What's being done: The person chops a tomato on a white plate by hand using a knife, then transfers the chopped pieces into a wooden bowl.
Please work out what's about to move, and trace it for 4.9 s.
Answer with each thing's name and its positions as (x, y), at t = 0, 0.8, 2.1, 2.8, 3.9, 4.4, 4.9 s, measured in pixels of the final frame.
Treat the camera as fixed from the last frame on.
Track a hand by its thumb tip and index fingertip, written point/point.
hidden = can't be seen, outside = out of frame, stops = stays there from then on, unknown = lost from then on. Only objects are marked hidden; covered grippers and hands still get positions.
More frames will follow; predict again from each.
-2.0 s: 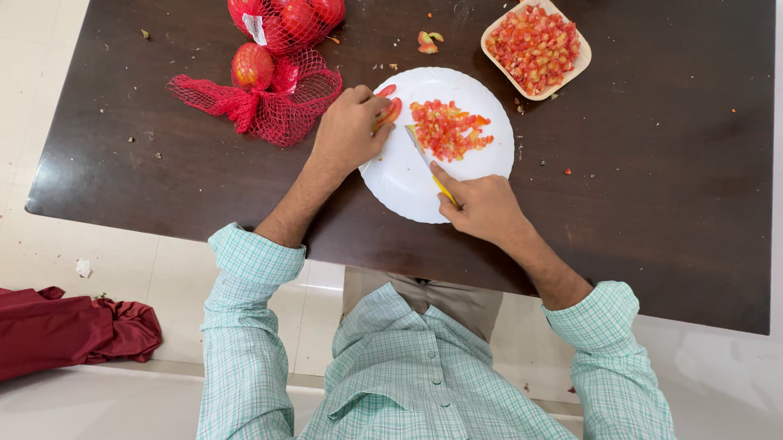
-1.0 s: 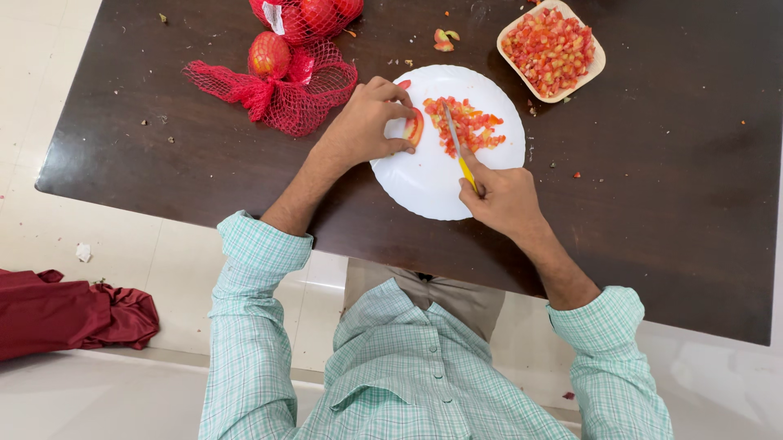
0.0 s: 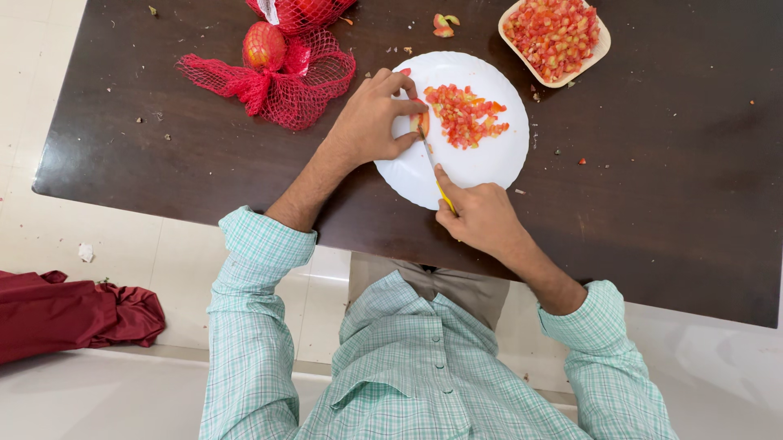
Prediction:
yellow-handled knife: (437, 176) (444, 162) (439, 163) (439, 162) (475, 130) (469, 135) (453, 155)
tomato slice: (421, 121) (422, 122) (420, 121) (426, 122) (428, 136) (430, 126) (422, 122)
left hand: (413, 141)/(424, 112) (417, 143)/(414, 109) (416, 140)/(410, 114) (415, 141)/(411, 119) (423, 144)/(420, 104) (436, 151)/(420, 107) (421, 134)/(419, 121)
right hand: (441, 204)/(435, 169) (444, 183)/(444, 146) (438, 175)/(434, 136) (439, 183)/(438, 145) (474, 157)/(475, 119) (471, 161)/(468, 119) (462, 179)/(451, 142)

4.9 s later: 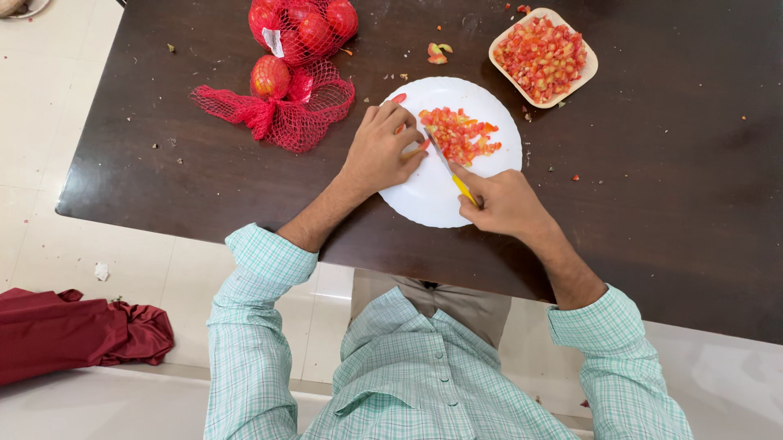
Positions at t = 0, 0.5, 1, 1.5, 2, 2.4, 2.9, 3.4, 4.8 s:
yellow-handled knife: (453, 175) (449, 186) (452, 181) (442, 186) (446, 191) (443, 181) (440, 196) (438, 185) (438, 188)
tomato slice: (422, 144) (418, 145) (414, 144) (411, 145) (412, 143) (404, 145) (411, 144) (404, 145) (406, 150)
right hand: (462, 197)/(450, 163) (456, 210)/(440, 169) (460, 207)/(445, 165) (450, 209)/(437, 169) (455, 215)/(439, 177) (453, 206)/(440, 165) (447, 219)/(432, 179) (446, 209)/(434, 167) (446, 213)/(435, 173)

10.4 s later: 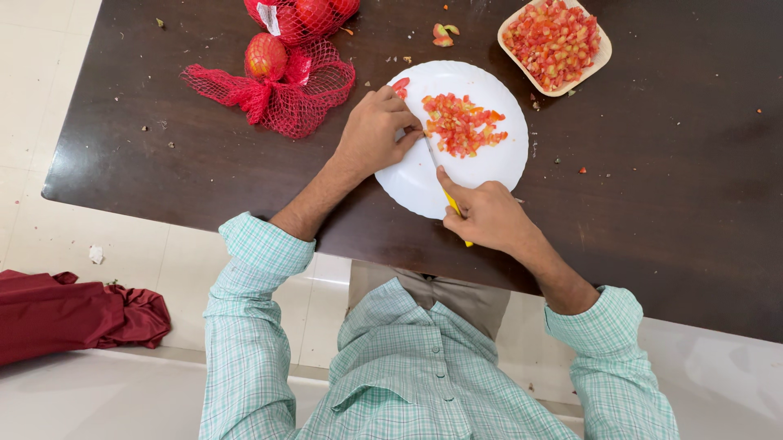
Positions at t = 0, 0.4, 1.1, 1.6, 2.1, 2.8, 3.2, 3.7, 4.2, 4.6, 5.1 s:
yellow-handled knife: (444, 189) (446, 178) (443, 187) (442, 186) (448, 175) (439, 181) (438, 183) (437, 190) (470, 161) (484, 148) (473, 154)
left hand: (420, 137)/(417, 129) (411, 134)/(409, 131) (419, 135)/(417, 130) (420, 138)/(419, 133) (415, 136)/(413, 131) (416, 135)/(413, 134) (418, 135)/(414, 132) (416, 125)/(417, 118) (417, 121)/(423, 110) (425, 124)/(432, 79) (452, 142)/(462, 124)
right hand: (450, 212)/(437, 169) (453, 204)/(444, 162) (446, 211)/(435, 169) (445, 209)/(437, 168) (452, 204)/(447, 161) (445, 206)/(437, 163) (439, 207)/(432, 165) (448, 217)/(432, 178) (480, 189)/(468, 151) (494, 170)/(484, 132) (493, 170)/(472, 143)

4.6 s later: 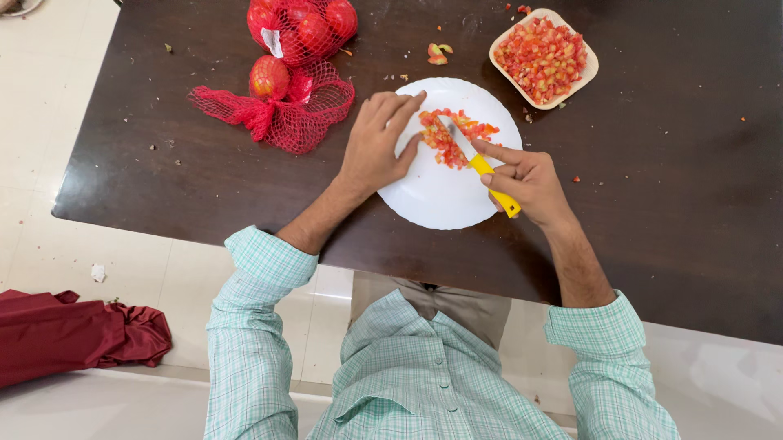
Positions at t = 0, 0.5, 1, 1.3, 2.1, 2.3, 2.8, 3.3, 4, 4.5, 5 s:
yellow-handled knife: (475, 160) (463, 165) (472, 159) (485, 150) (494, 145) (485, 147) (486, 145) (479, 151) (467, 160) (451, 174) (444, 179)
tomato strip: hidden (384, 125) (384, 125) (384, 125) (384, 125) (384, 125) (384, 125) (408, 119) (421, 134) (421, 138) (430, 139)
left hand: (416, 138)/(421, 94) (442, 155)/(451, 138) (434, 137)/(442, 125) (443, 118)/(444, 112) (444, 136)/(454, 124) (426, 133)/(439, 120) (426, 125)/(430, 110) (402, 137)/(394, 118) (402, 146)/(411, 136) (406, 141)/(411, 133) (412, 143)/(414, 134)
right hand: (484, 180)/(474, 144) (483, 181)/(463, 155) (490, 173)/(471, 149) (501, 165)/(484, 140) (499, 165)/(495, 134) (491, 166)/(489, 135) (489, 169)/(487, 136) (481, 173)/(484, 136) (473, 185)/(474, 138) (457, 199)/(450, 160) (450, 204)/(441, 163)

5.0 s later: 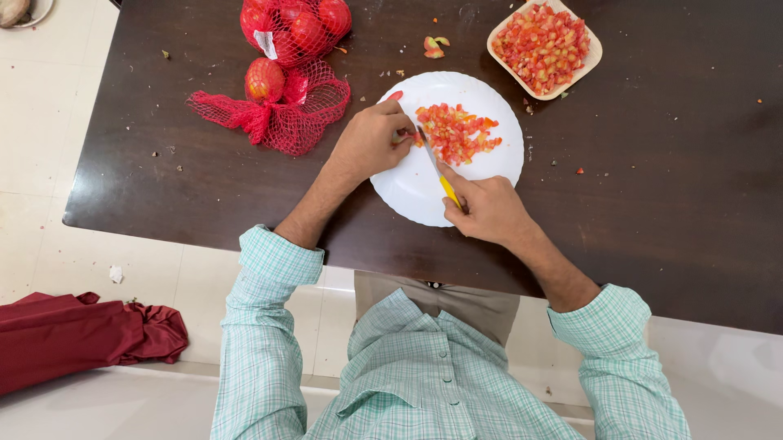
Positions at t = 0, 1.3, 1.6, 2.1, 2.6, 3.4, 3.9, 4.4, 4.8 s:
yellow-handled knife: (442, 177) (449, 180) (442, 180) (446, 193) (441, 181) (438, 184) (436, 194) (432, 183) (434, 191)
tomato strip: (414, 139) (408, 136) (409, 140) (404, 142) (408, 141) (405, 144) stops
right hand: (449, 203)/(438, 161) (459, 205)/(445, 169) (447, 200)/(435, 165) (454, 214)/(437, 180) (449, 202)/(436, 165) (445, 205)/(431, 171) (446, 217)/(429, 182) (441, 206)/(428, 170) (439, 211)/(427, 173)

